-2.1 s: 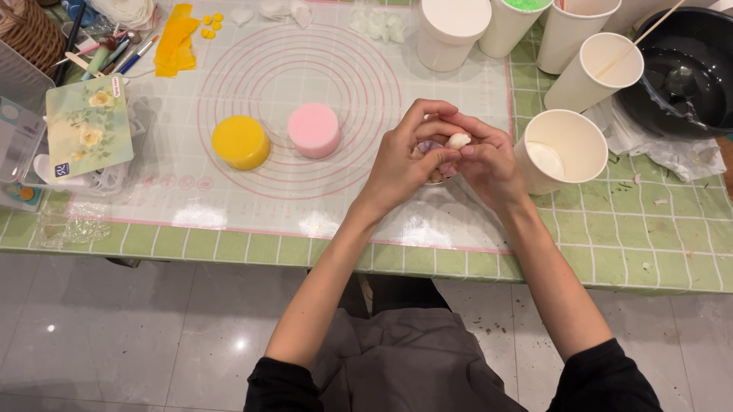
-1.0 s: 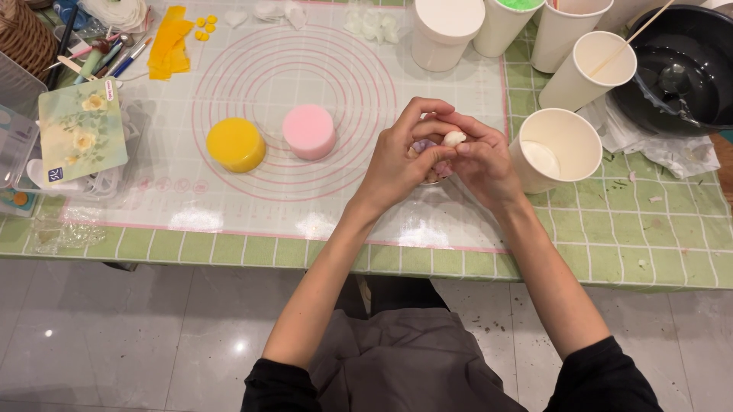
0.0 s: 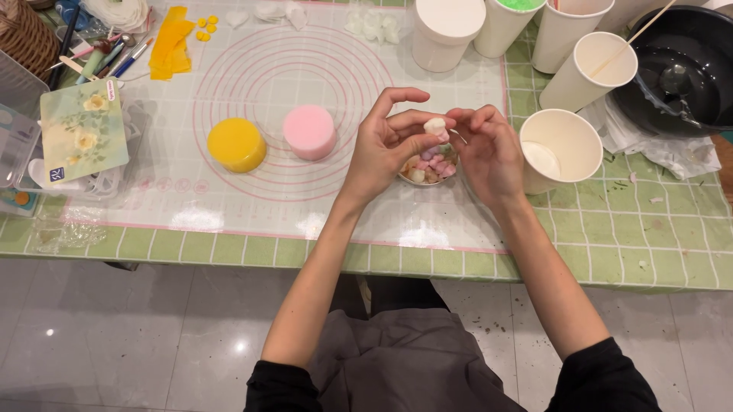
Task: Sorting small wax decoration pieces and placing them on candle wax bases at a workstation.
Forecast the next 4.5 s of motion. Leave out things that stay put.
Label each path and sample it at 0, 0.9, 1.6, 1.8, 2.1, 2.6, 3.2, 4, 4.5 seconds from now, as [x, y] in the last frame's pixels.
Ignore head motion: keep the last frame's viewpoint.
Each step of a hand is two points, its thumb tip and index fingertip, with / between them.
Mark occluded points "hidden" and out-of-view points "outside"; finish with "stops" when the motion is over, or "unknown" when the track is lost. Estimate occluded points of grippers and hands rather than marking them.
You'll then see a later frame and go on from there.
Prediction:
white and pink wax bear: [436, 128] [418, 122] [297, 93] [291, 95] [304, 100] [309, 107] [422, 143] [323, 86] [305, 104]
left hand: [435, 138]/[425, 100] [412, 126]/[425, 103] [298, 95]/[303, 79] [294, 99]/[295, 86] [306, 104]/[306, 91] [313, 117]/[308, 90] [422, 161]/[422, 128] [331, 95]/[328, 73] [308, 106]/[305, 92]
right hand: [481, 124]/[473, 123] [479, 117]/[463, 114] [481, 114]/[472, 107] [477, 112]/[470, 107] [507, 101]/[473, 111] [509, 101]/[478, 111] [511, 107]/[481, 113] [502, 105]/[474, 112] [498, 108]/[474, 113]

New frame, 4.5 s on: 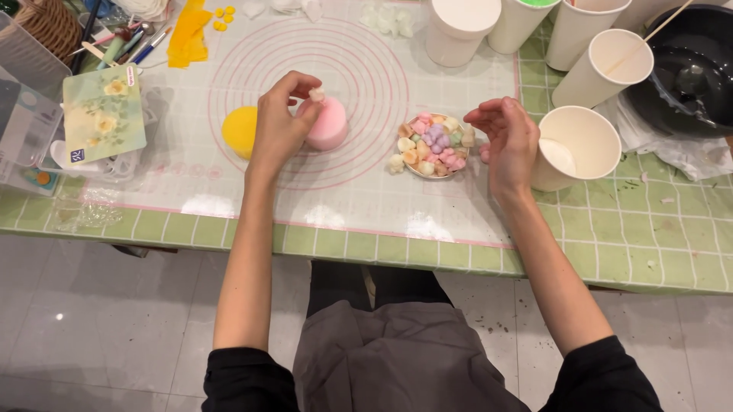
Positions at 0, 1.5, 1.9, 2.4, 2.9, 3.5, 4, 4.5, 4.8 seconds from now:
small pink wax piece: hidden hidden hidden hidden [400, 100] [396, 104] [400, 112] [404, 127] [427, 123]
left hand: [319, 99]/[316, 85] [418, 148]/[425, 138] [423, 155]/[426, 147] [447, 160]/[431, 139] [392, 98]/[402, 102] [375, 101]/[397, 90] [385, 106]/[392, 104] [410, 129]/[407, 117] [446, 156]/[433, 141]
right hand: [510, 102]/[485, 108] [466, 134]/[457, 120] [479, 139]/[459, 127] [477, 134]/[457, 125] [454, 143]/[460, 135] [450, 157]/[462, 136] [453, 152]/[458, 137] [496, 132]/[474, 121] [491, 163]/[490, 129]

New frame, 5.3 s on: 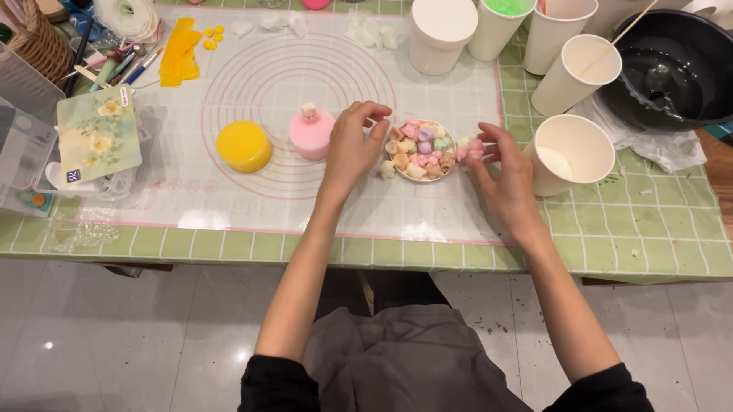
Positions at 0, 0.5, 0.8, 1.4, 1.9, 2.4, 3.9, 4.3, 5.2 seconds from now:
pink wax bear: hidden hidden hidden [429, 127] [446, 139] [405, 116] [411, 122] hidden hidden
white wax bear: hidden hidden hidden [464, 146] [464, 146] [464, 146] [479, 124] [462, 136] [468, 142]
left hand: [384, 121]/[386, 111] [411, 123]/[414, 117] [423, 132]/[421, 119] [425, 117]/[430, 99] [435, 120]/[441, 115] [407, 111]/[406, 97] [409, 122]/[416, 113] stops
right hand: [471, 161]/[482, 125] [451, 153]/[444, 125] [445, 152]/[434, 127] [441, 151]/[451, 109] [440, 155]/[445, 124] [479, 131]/[470, 111] [494, 123]/[467, 113] [474, 139]/[463, 112] [453, 154]/[478, 136]

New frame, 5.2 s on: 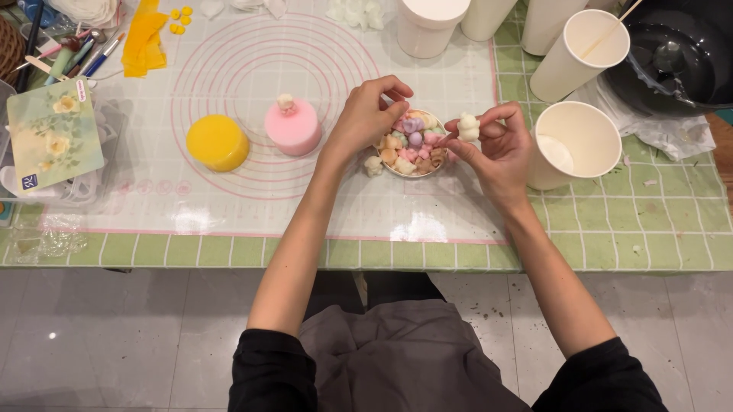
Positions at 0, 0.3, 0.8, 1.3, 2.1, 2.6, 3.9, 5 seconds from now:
white wax bear: [468, 127] [473, 128] [472, 132] [471, 133] [473, 130] [465, 130] [480, 114] [479, 111]
cream wax bear: [428, 120] [428, 120] hidden hidden hidden hidden hidden [423, 92]
left hand: [403, 105]/[407, 96] [407, 98]/[409, 86] [465, 121]/[471, 117] [467, 115]/[471, 120] [461, 115]/[464, 126] [457, 118]/[458, 118] [430, 131]/[423, 117] [409, 91]/[450, 79]
right hand: [452, 140]/[479, 120] [456, 141]/[481, 99] [456, 144]/[470, 126] [454, 146]/[468, 131] [454, 143]/[468, 129] [452, 143]/[460, 126] [468, 122]/[467, 110] [466, 120]/[465, 108]

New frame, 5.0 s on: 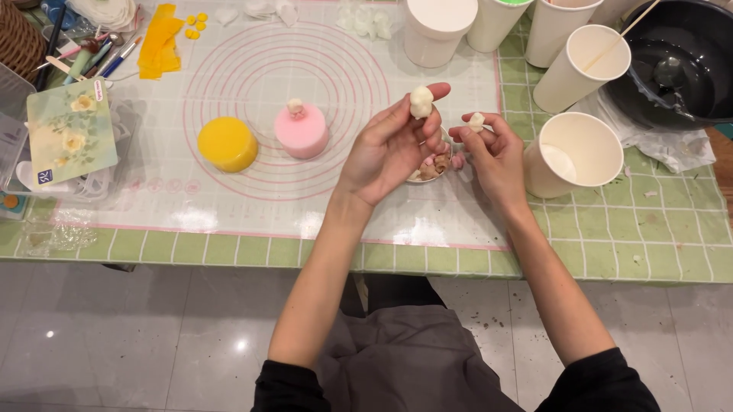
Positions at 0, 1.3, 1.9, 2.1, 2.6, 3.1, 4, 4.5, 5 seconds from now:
white wax bear: [476, 121] [480, 119] [478, 118] [477, 118] [479, 117] [471, 119] [462, 117] [444, 120] [441, 118]
cream wax bear: [421, 102] [277, 119] [222, 112] stops
small cream wax figure: [380, 166] [380, 166] [380, 166] [380, 166] [380, 166] [380, 166] [380, 166] [385, 163] [422, 136]
left hand: [408, 101]/[447, 90] [285, 129]/[277, 109] [223, 121]/[225, 106] [221, 120]/[227, 103] [231, 126]/[229, 104] [230, 123]/[230, 107] [320, 141]/[311, 106] [386, 171]/[387, 146] [421, 141]/[423, 110]
right hand: [464, 130]/[464, 119] [469, 128]/[468, 117] [467, 124]/[466, 116] [467, 124]/[466, 116] [469, 123]/[468, 113] [464, 125]/[464, 116] [459, 124]/[459, 120] [457, 125]/[453, 118] [463, 155]/[471, 111]

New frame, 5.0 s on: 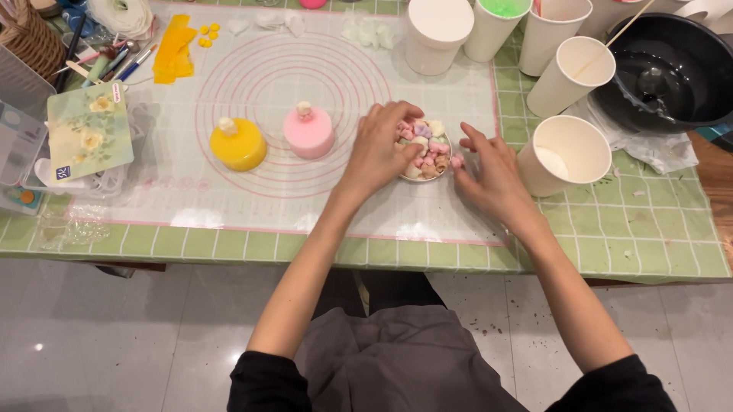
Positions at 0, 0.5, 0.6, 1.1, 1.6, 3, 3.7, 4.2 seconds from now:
small dusty-pink wax figure: [457, 161] [438, 155] [431, 156] [430, 160] [430, 160] hidden hidden hidden
small dish of pastel wax pieces: [420, 151] [420, 151] [420, 151] [420, 151] [416, 148] [397, 144] [391, 124] [426, 107]
paper cup with white wax: [566, 154] [566, 154] [566, 154] [566, 154] [553, 156] [470, 141] [484, 143] [453, 146]
left hand: [417, 150]/[419, 122] [421, 198]/[412, 104] [423, 199]/[413, 102] [419, 197]/[416, 100] [420, 185]/[407, 93] [410, 176]/[358, 84] [400, 158]/[368, 88] [416, 146]/[430, 48]
right hand: [457, 164]/[464, 122] [434, 164]/[447, 140] [428, 170]/[436, 147] [568, 176]/[609, 153] [518, 185]/[629, 141] [448, 175]/[500, 115] [462, 177]/[516, 118] [441, 179]/[478, 98]

